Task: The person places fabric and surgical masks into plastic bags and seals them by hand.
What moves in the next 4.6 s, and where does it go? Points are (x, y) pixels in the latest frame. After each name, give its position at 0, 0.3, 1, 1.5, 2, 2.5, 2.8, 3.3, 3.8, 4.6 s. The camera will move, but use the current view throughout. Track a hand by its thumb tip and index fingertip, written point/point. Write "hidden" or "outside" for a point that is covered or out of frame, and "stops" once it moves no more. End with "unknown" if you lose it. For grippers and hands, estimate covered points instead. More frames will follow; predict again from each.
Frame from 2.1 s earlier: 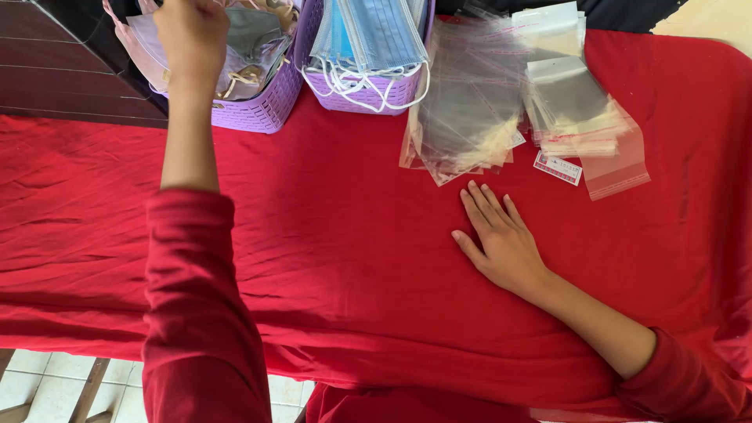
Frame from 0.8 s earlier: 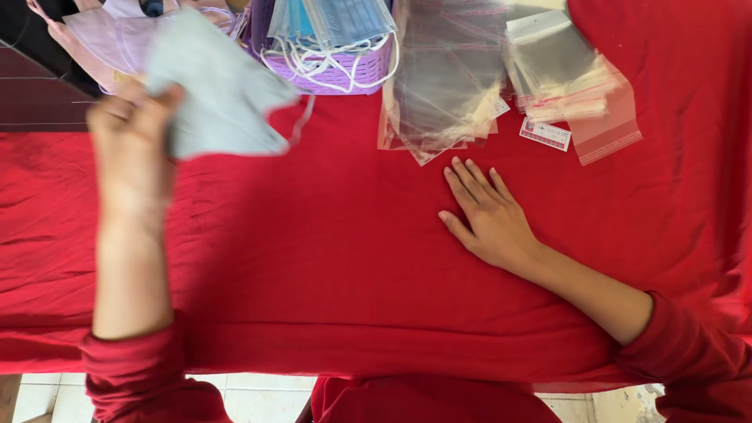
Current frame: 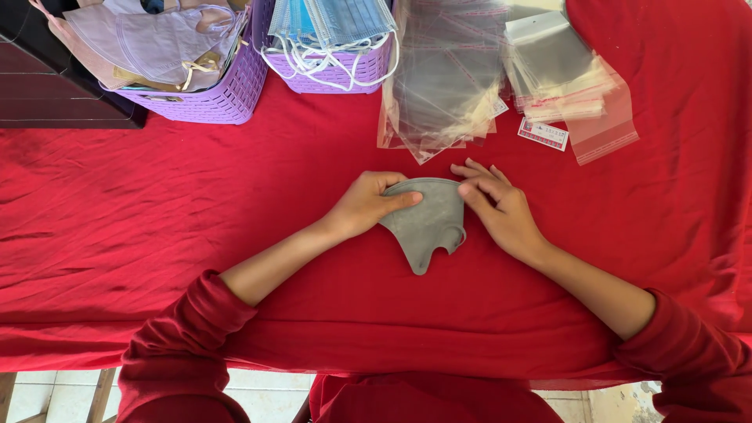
gray fabric mask: (427, 219) (428, 216) (428, 219) (432, 211) (431, 224) (432, 222) (437, 198) (440, 194) (459, 176) (502, 143)
clear plastic bag: hidden hidden (436, 104) (441, 201) (443, 206) (439, 202) (445, 181) (423, 185) (449, 182) (435, 191)
left hand: (419, 198)/(421, 196) (431, 193)/(435, 194) (418, 196)/(434, 189) (423, 175)/(433, 170) (433, 190)/(439, 186) (429, 187)/(437, 181) (419, 163)/(431, 159) (421, 164)/(426, 167) (434, 184)/(419, 159) (413, 164)/(462, 154)
right hand: (462, 185)/(454, 192) (460, 185)/(458, 194) (473, 119)/(477, 107) (488, 195)/(480, 157) (468, 195)/(463, 189) (476, 185)/(471, 183) (506, 168)/(483, 174) (524, 188)/(455, 175) (485, 183)/(486, 172) (522, 150)/(518, 138)

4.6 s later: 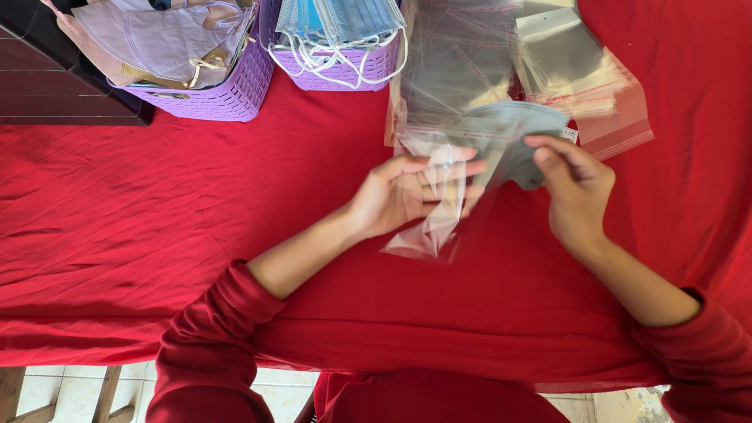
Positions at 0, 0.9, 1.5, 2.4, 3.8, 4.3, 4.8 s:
gray fabric mask: (515, 141) (575, 106) (514, 167) (491, 216) (458, 214) (463, 213) (455, 228)
clear plastic bag: (447, 190) (456, 228) (450, 239) (434, 248) (438, 242) (440, 243) (447, 247)
left hand: (425, 162)/(475, 153) (448, 201)/(463, 182) (449, 206)/(468, 193) (450, 201)/(469, 179) (443, 184)/(462, 166) (445, 194)/(464, 163) (448, 210)/(462, 158)
right hand: (536, 149)/(532, 136) (604, 99)/(667, 34) (530, 158)/(517, 99) (497, 189)/(485, 174) (481, 182)/(487, 172) (487, 184)/(487, 172) (472, 194)/(468, 177)

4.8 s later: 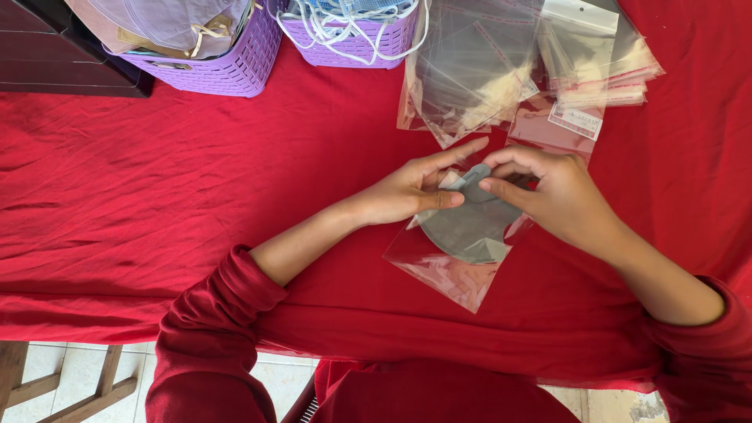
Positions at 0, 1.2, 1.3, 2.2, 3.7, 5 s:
gray fabric mask: (470, 217) (472, 179) (486, 155) (478, 154) (454, 209) (478, 172)
clear plastic bag: (461, 237) (460, 187) (468, 160) (476, 154) (459, 202) (479, 157)
left hand: (464, 198)/(481, 143) (390, 97)/(446, 132) (384, 95)/(456, 134) (451, 167)/(469, 154) (438, 165)/(445, 147) (437, 148)/(439, 135)
right hand: (490, 182)/(486, 164) (512, 159)/(512, 153) (529, 144)/(530, 138) (507, 164)/(512, 155) (507, 182)/(506, 156) (517, 156)/(510, 142)

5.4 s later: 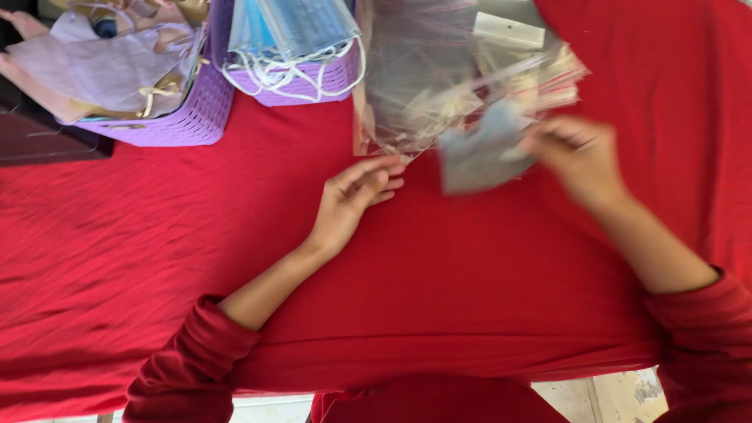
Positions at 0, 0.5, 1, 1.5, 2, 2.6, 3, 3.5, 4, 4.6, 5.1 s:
gray fabric mask: (484, 153) (636, 66) (624, 74) stops
clear plastic bag: (482, 139) (638, 58) (619, 66) stops
lavender fabric mask: (100, 73) (100, 73) (100, 73) (100, 73) (91, 61) (429, 215) (433, 240) (429, 239) (426, 243) (413, 231) (421, 231)
clear plastic bag: hidden hidden hidden hidden hidden hidden hidden (405, 102) (406, 107) (414, 221) (411, 223)
clear bag with white header: (509, 59) (509, 59) (509, 59) (509, 59) (509, 59) (509, 59) (509, 59) (509, 59) (509, 59) (464, 77) (487, 57)
left hand: (383, 176)/(397, 160) (428, 276)/(446, 242) (425, 273)/(438, 242) (104, 49)/(50, 45) (56, 31)/outside (414, 227)/(410, 204) (411, 229)/(418, 220) (400, 233)/(389, 180) (396, 231)/(414, 211) (342, 164)/(410, 202) (397, 202)/(405, 211)
right hand: (524, 143)/(526, 142) (684, 70)/(694, 51) (449, 223)/(441, 193) (438, 256)/(416, 212) (439, 258)/(417, 213) (453, 208)/(453, 205) (447, 182)/(442, 181) (421, 132)/(414, 128) (411, 160)/(410, 157) (451, 260)/(446, 265) (475, 146)/(471, 119)

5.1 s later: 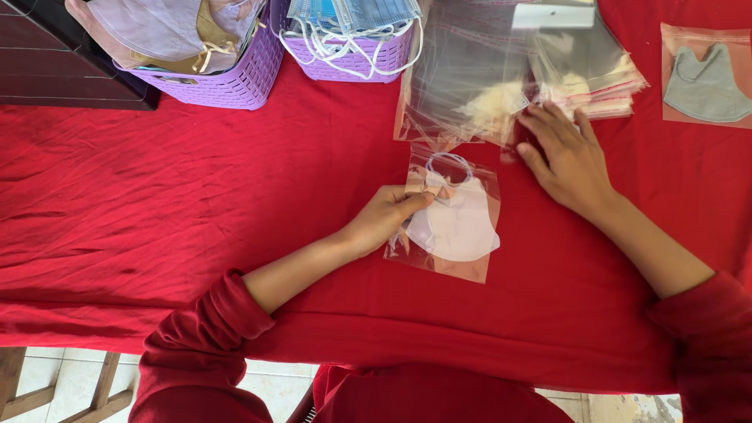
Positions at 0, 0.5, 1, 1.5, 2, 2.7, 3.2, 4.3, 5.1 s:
lavender fabric mask: (456, 223) (468, 214) (466, 209) (504, 180) (480, 199) (457, 204) (530, 150) (473, 177) (466, 188)
clear plastic bag: (447, 214) (465, 210) (457, 206) (452, 200) (455, 190) (429, 186) (428, 183) (457, 212) (451, 213)
clear bag with white header: (555, 53) (533, 51) stops
left hand: (436, 190)/(442, 201) (440, 200)/(461, 191) (437, 194)/(444, 183) (426, 183)/(452, 181) (427, 182)/(383, 131) (468, 276)/(446, 174) (423, 181)/(444, 172) (437, 206)/(450, 181) (436, 203)/(451, 169)
right hand: (522, 145)/(522, 117) (514, 178)/(495, 196) (495, 199)/(488, 187) (528, 165)/(548, 129) (497, 182)/(496, 173) (455, 253)/(445, 223) (562, 156)/(577, 138) (505, 178)/(498, 129) (513, 189)/(513, 167)

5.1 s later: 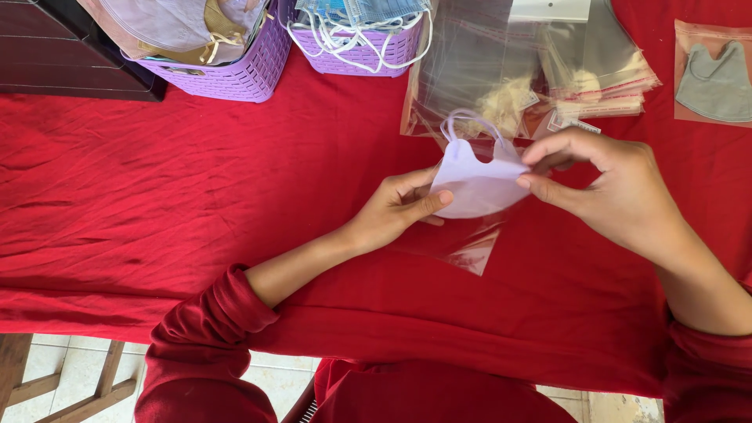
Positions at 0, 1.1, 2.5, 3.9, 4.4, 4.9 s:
lavender fabric mask: (476, 184) (473, 192) (473, 184) (464, 200) (460, 202) (464, 190)
left hand: (446, 198)/(461, 164) (444, 194)/(465, 171) (428, 175)/(446, 148) (443, 206)/(460, 167) (449, 204)/(465, 163) (437, 186)/(453, 155)
right hand: (525, 186)/(526, 163) (516, 177)/(517, 161) (517, 165)/(552, 144) (501, 200)/(485, 184) (481, 228)/(467, 191) (524, 172)/(518, 156)

